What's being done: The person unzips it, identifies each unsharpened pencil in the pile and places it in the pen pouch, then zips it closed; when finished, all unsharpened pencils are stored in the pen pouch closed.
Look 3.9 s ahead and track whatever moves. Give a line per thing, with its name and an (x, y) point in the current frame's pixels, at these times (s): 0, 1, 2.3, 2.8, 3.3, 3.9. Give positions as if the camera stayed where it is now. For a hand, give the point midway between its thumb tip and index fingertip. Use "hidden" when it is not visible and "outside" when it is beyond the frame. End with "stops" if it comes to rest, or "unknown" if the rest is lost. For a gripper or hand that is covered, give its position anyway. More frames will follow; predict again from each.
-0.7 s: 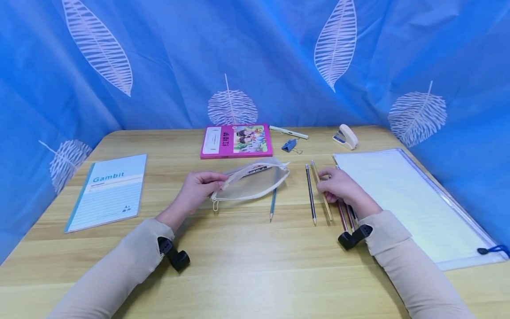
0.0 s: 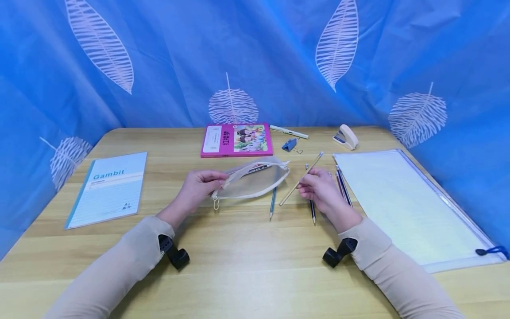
yellow unsharpened pencil: (301, 179) (257, 182) hidden hidden hidden hidden
right hand: (303, 179) (255, 182) (257, 174) (223, 196) (222, 192) (223, 191)

